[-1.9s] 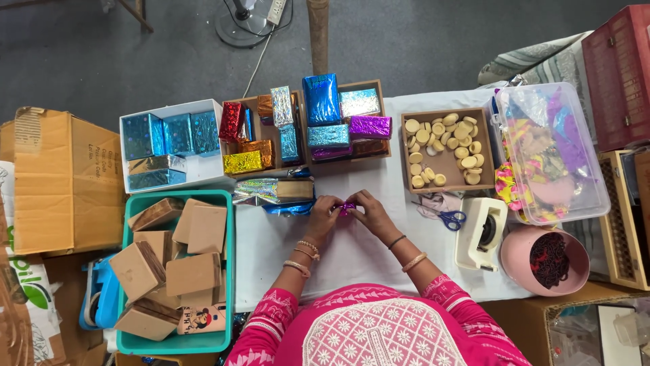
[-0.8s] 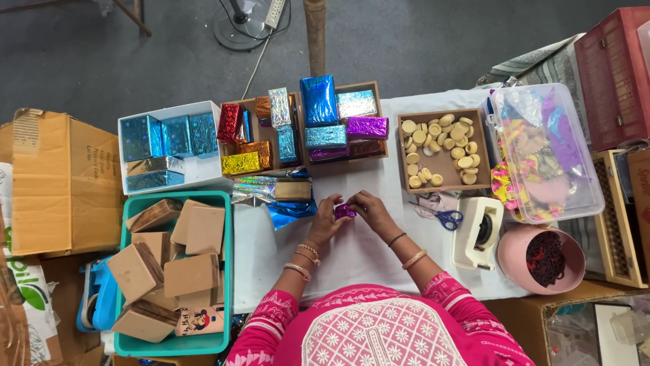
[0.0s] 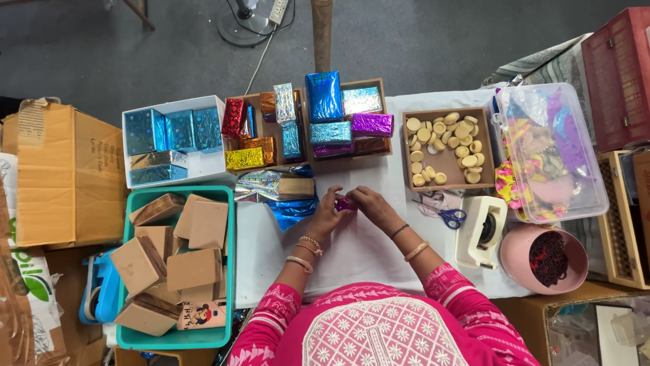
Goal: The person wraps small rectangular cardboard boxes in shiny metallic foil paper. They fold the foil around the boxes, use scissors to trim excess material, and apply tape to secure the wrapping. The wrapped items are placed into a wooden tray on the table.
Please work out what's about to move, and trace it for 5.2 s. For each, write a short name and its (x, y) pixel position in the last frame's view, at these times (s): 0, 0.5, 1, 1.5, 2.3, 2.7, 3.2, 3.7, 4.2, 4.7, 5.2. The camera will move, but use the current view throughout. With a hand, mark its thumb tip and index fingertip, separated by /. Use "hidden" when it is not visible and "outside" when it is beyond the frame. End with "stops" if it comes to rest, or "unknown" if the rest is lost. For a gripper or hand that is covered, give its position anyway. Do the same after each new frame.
left hand: (350, 211)/(341, 187) (349, 212)/(344, 189) (346, 210)/(342, 189) (351, 212)/(342, 190) (350, 210)/(347, 196) (343, 205)/(345, 201) (348, 210)/(343, 194) (350, 211)/(346, 194) (351, 209)/(345, 187) (349, 201)/(350, 193) (341, 209)/(328, 201)

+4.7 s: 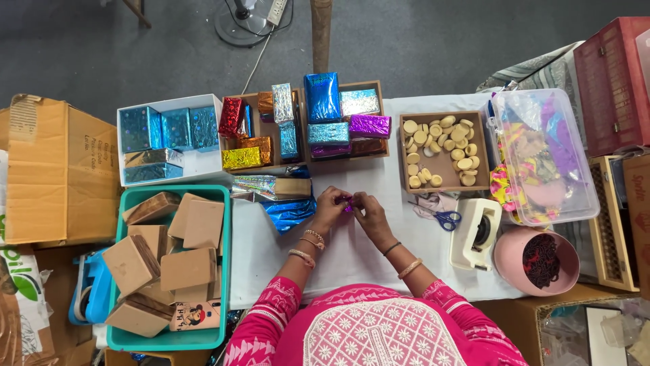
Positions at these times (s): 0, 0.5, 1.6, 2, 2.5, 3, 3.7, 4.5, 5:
left hand: (348, 202)/(349, 195) (340, 210)/(327, 202) (341, 204)/(338, 195) (343, 202)/(339, 197) (342, 199)/(337, 192) (340, 208)/(338, 203) (339, 217)/(344, 203) (339, 218)/(343, 205) (342, 219)/(344, 209)

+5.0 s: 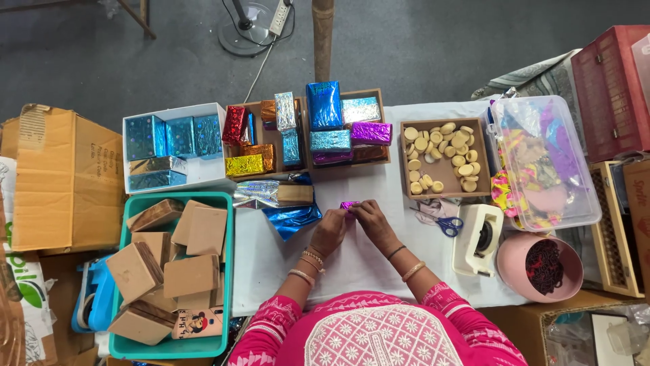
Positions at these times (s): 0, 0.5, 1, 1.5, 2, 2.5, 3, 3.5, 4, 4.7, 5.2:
small box wrapped in purple foil: (347, 207) (346, 208) (347, 210) (345, 210) (356, 200) (358, 196) stops
left hand: (344, 221)/(346, 212) (345, 222)/(348, 215) (342, 221)/(348, 208) (337, 217)/(344, 207) (351, 208)/(353, 203) (352, 203)/(355, 197) (351, 202)/(355, 197) (351, 203)/(354, 197) (350, 204)/(356, 197) (348, 206)/(354, 197) (346, 207)/(352, 197)
right hand: (356, 215)/(351, 207) (354, 213)/(348, 204) (354, 215)/(351, 210) (353, 219)/(348, 211) (409, 253)/(410, 245) (477, 262)/(478, 263) (475, 267)/(479, 268) (479, 271)/(482, 269) (468, 273)/(477, 276) (470, 276)/(470, 277) (465, 274)/(467, 276)

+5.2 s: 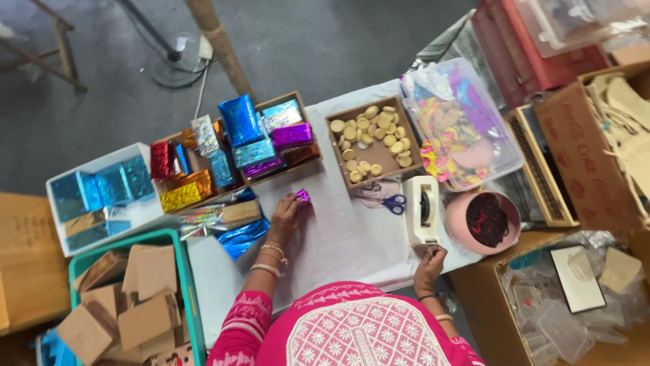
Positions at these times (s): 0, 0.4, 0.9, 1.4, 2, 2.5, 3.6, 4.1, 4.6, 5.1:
small box wrapped in purple foil: (303, 196) (303, 199) (304, 199) (301, 200) (305, 201) (305, 215) (318, 213) (296, 120) (285, 125) (285, 125)
left hand: (298, 211)/(301, 199) (302, 212)/(302, 201) (301, 214)/(303, 200) (301, 213)/(302, 202) (301, 212)/(298, 201) (304, 228)/(300, 210) (300, 246)/(285, 233) unknown
right hand: (430, 246)/(432, 247) (378, 237)/(379, 236) (308, 198)/(311, 196) (301, 202)/(305, 197) (308, 210)/(308, 191) (314, 215)/(316, 199) (335, 212)/(329, 203) (308, 108)/(303, 105) (306, 110)/(308, 103) (267, 214)/(264, 211)

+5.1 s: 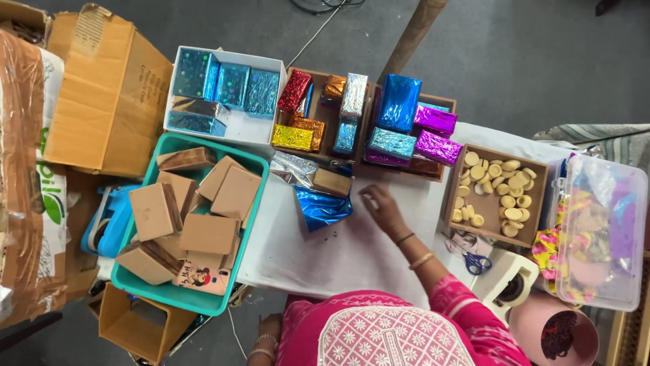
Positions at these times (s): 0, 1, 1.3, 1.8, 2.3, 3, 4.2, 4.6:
silver and blue foil sheets: (296, 170) (296, 176) (296, 189) (282, 227) (358, 228) (393, 231) (395, 237) (407, 228)
left hand: (279, 313)/(279, 322) (290, 189)/(294, 184) (289, 207)/(291, 204) (303, 236)/(301, 231) (359, 244)/(366, 233) (370, 242)/(366, 228) (388, 250)/(398, 234) (401, 248)/(415, 221)
right hand: (364, 197)/(364, 191) (335, 196)/(341, 174) (338, 199)/(340, 176) (340, 196)/(345, 178) (379, 224)/(384, 212) (398, 229)/(404, 223) (454, 250)/(461, 243) (457, 260)/(464, 246)

